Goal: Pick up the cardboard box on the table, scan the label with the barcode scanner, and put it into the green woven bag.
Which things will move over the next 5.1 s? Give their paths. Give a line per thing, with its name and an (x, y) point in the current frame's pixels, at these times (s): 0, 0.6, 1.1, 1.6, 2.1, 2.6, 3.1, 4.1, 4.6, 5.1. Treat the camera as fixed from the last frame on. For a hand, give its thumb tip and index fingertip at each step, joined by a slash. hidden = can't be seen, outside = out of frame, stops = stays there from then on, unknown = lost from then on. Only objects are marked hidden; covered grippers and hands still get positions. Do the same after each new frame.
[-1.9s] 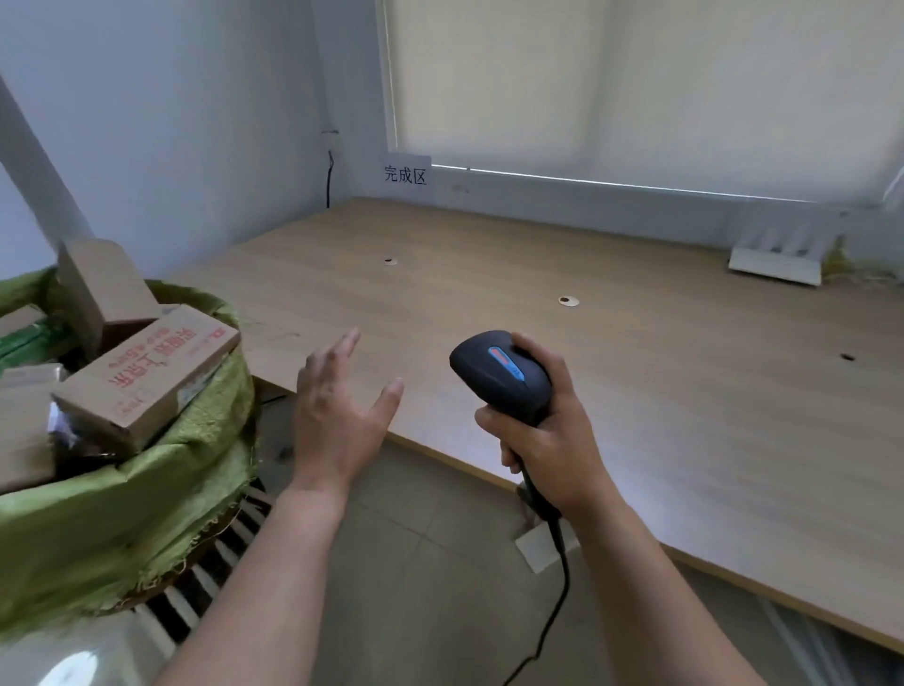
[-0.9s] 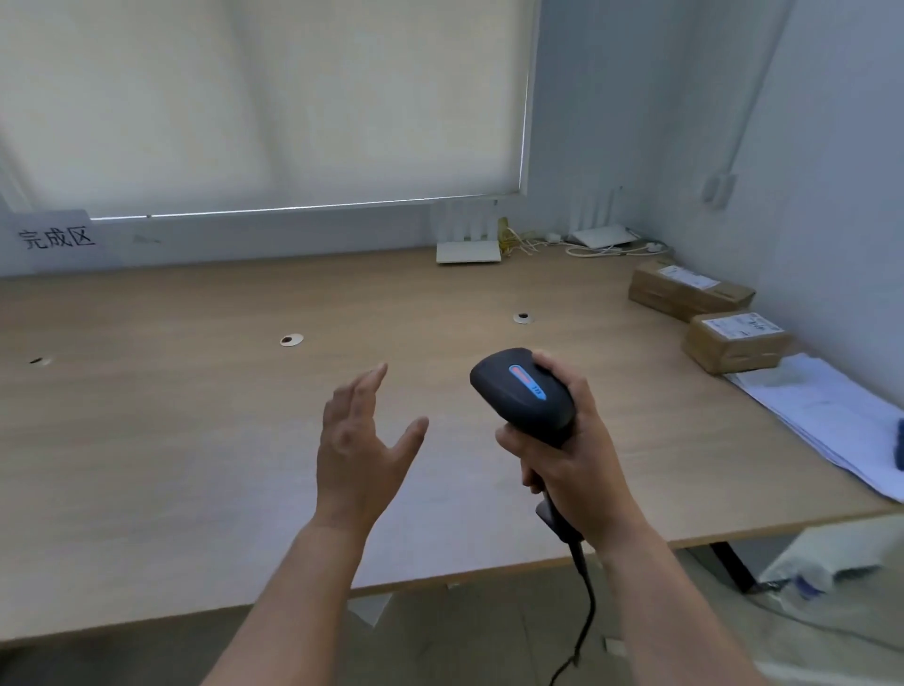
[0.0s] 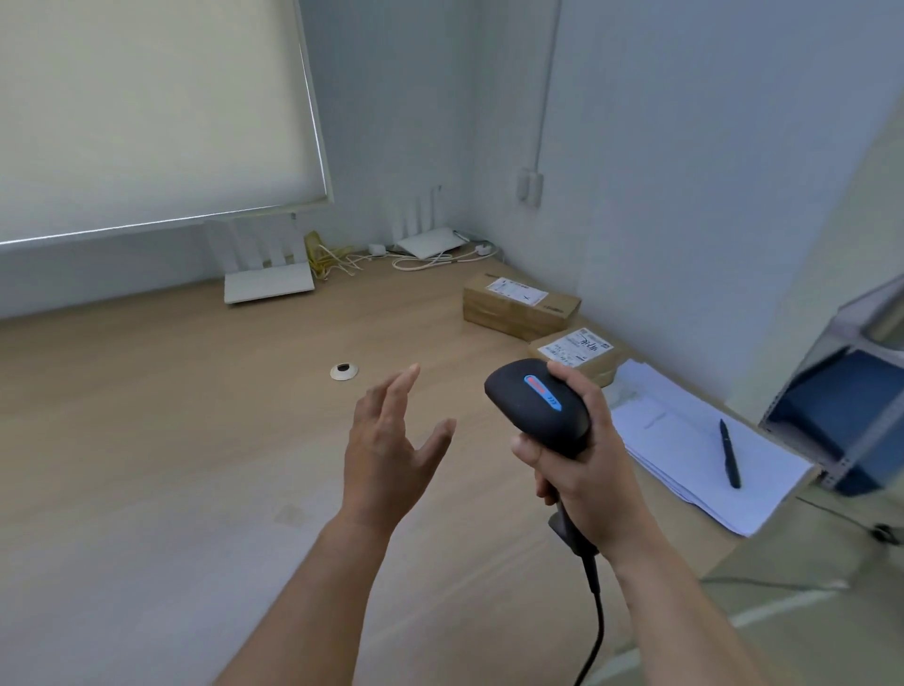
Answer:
black barcode scanner: (544, 416) (649, 340) (665, 347) (667, 352) (658, 345) (601, 348) (491, 380) (222, 598) hidden hidden
small taped cardboard box: (576, 355) (576, 355) (583, 355) (609, 371) (585, 345) (493, 359) (380, 389) outside hidden hidden
left hand: (452, 417)/(414, 366) (569, 350)/(548, 317) (576, 369)/(543, 325) (615, 386)/(594, 367) (595, 367)/(543, 328) (501, 391)/(455, 350) (389, 428)/(329, 376) outside unknown
right hand: (515, 443)/(543, 367) (629, 357)/(649, 310) (645, 363)/(663, 320) (648, 367)/(665, 325) (637, 360)/(657, 318) (579, 367)/(595, 314) (470, 408)/(483, 338) (200, 665)/(174, 547) unknown

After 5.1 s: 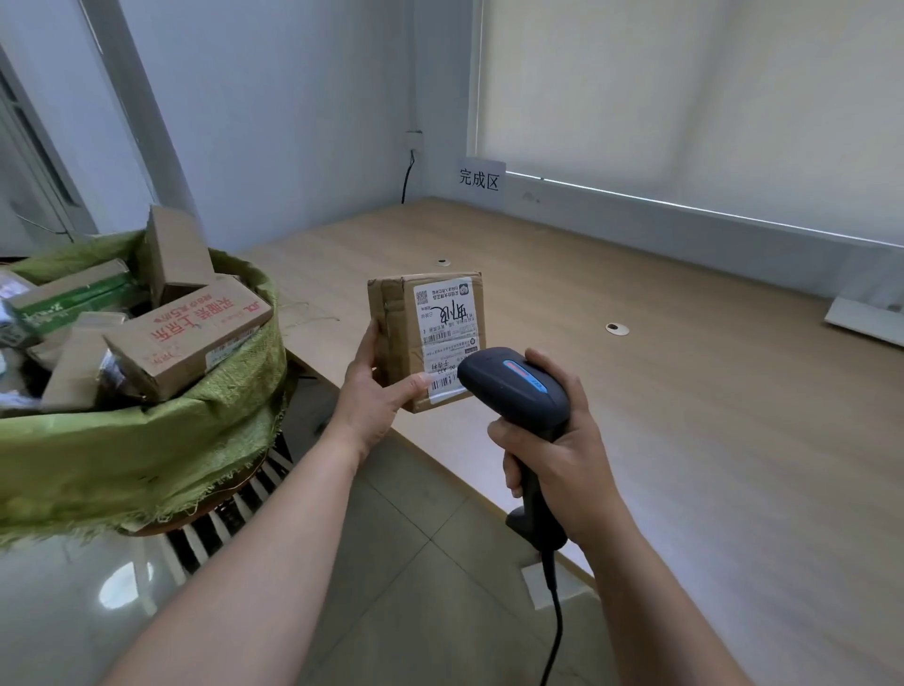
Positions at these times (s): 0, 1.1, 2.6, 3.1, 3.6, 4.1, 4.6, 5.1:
black barcode scanner: (521, 403) (440, 327) (171, 240) (211, 253) (341, 281) (544, 367) (865, 504) outside
small taped cardboard box: (428, 338) (355, 266) (16, 215) (35, 238) (83, 248) hidden hidden hidden
left hand: (431, 370)/(395, 307) (367, 303)/(331, 253) (70, 243)/outside (130, 225)/(102, 209) (283, 260)/(274, 237) (475, 343)/(461, 299) (724, 437)/(704, 374) outside
right hand: (486, 434)/(516, 357) (422, 355)/(433, 292) (164, 266)/(154, 210) (202, 276)/(203, 225) (329, 306)/(333, 247) (511, 388)/(548, 325) (794, 509)/(888, 448) outside

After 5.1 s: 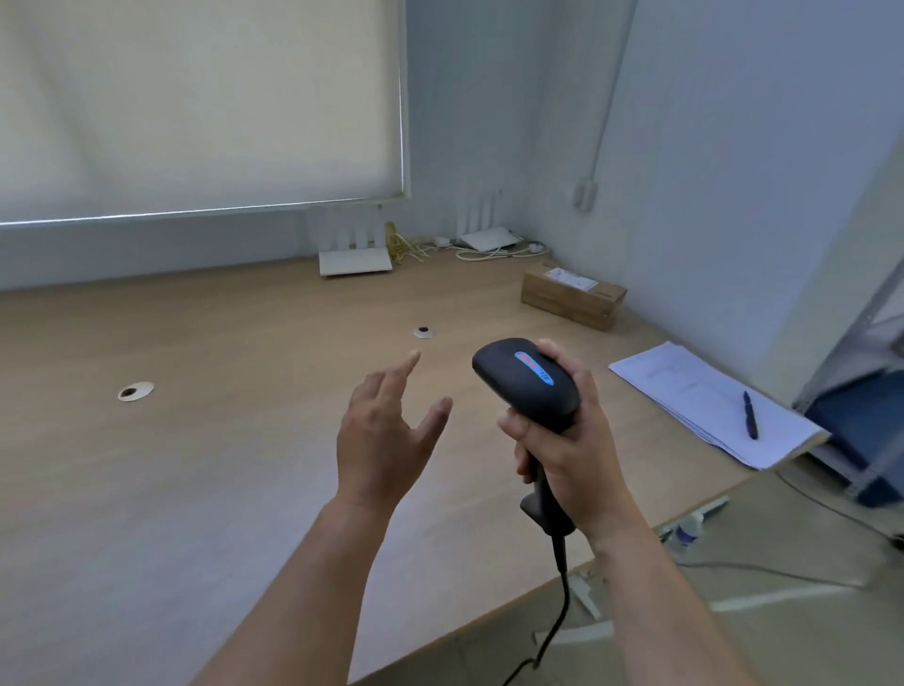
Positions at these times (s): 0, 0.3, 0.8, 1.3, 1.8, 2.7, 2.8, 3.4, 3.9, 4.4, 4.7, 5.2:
black barcode scanner: (533, 393) (586, 341) (631, 303) (672, 275) (661, 265) (620, 283) (615, 287) (624, 302) (635, 293) (605, 300) (583, 302) (597, 322)
long cardboard box with X-marked label: (572, 296) (572, 296) (572, 296) (572, 296) (572, 296) (570, 292) (567, 298) (575, 303) (580, 291) (541, 286) (497, 288) (465, 324)
left hand: (449, 398)/(414, 354) (507, 352)/(482, 313) (576, 311)/(554, 278) (615, 287)/(592, 262) (619, 278)/(598, 258) (591, 294)/(566, 297) (576, 300)/(561, 302) (586, 308)/(556, 303) (595, 308)/(563, 289) (574, 323)/(521, 288) (529, 340)/(468, 291) (511, 385)/(437, 332)
right hand: (501, 418)/(530, 345) (559, 356)/(588, 302) (610, 316)/(632, 273) (653, 289)/(668, 250) (648, 275)/(657, 246) (610, 289)/(615, 269) (607, 294)/(610, 273) (616, 314)/(623, 285) (623, 308)/(634, 273) (596, 319)/(603, 274) (574, 326)/(577, 276) (581, 354)/(595, 292)

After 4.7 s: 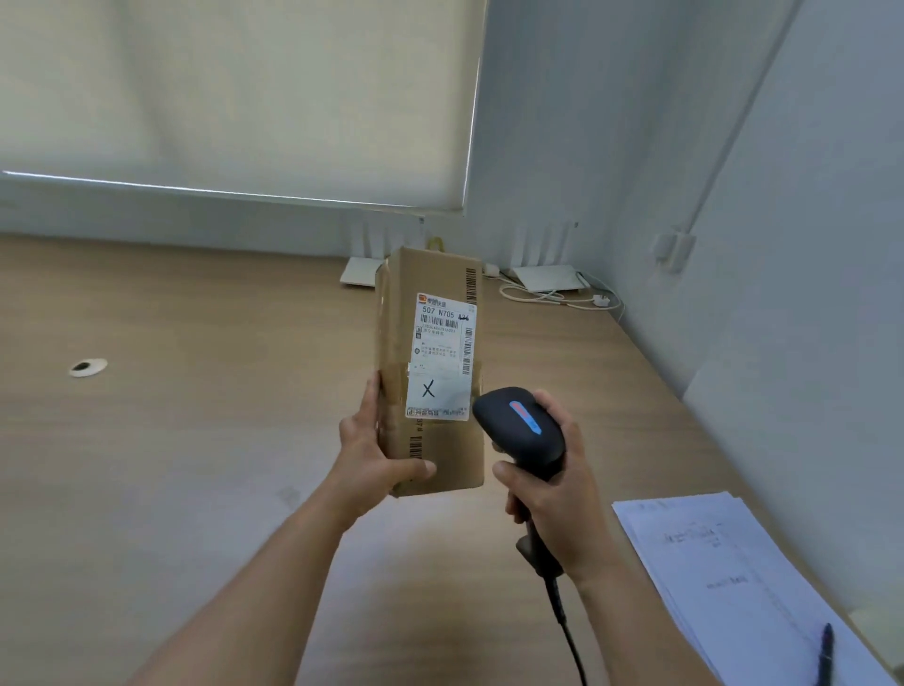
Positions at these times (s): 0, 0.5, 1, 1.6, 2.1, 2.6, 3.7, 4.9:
black barcode scanner: (525, 438) (466, 516) (266, 645) outside hidden hidden hidden hidden
long cardboard box with X-marked label: (431, 371) (320, 429) (42, 573) outside hidden hidden hidden hidden
left hand: (434, 466)/(376, 369) (338, 548)/(239, 439) outside unknown
right hand: (501, 470)/(526, 395) (431, 557)/(463, 468) outside/(243, 583) unknown

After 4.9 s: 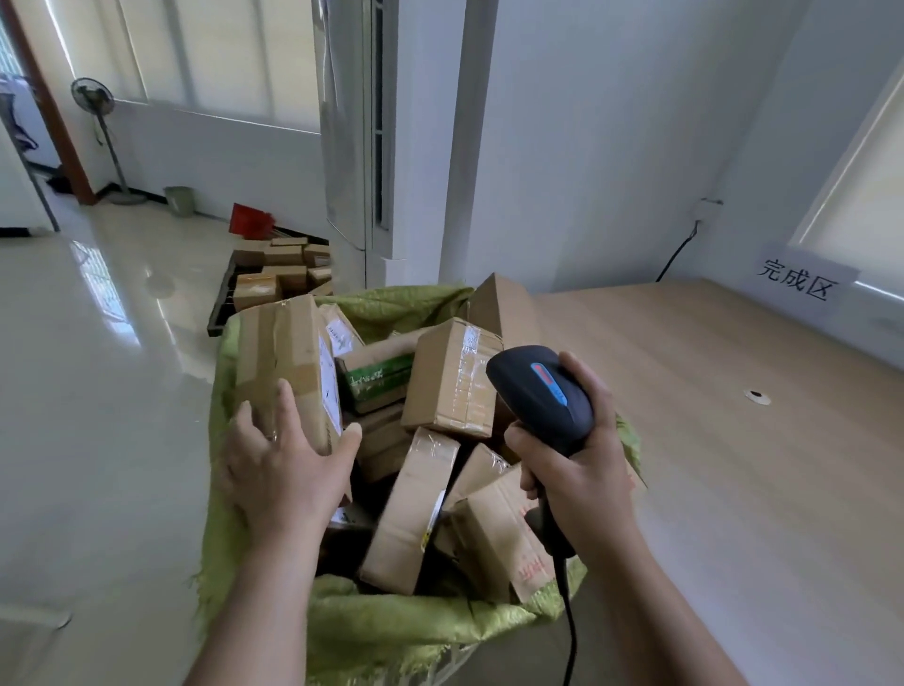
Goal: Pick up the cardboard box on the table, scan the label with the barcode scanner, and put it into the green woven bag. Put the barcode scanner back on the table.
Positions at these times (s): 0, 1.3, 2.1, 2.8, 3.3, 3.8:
black barcode scanner: (545, 410) outside outside outside outside outside
left hand: (352, 420)/(275, 377) outside outside outside outside outside
right hand: (508, 433)/(556, 355) outside outside outside outside outside

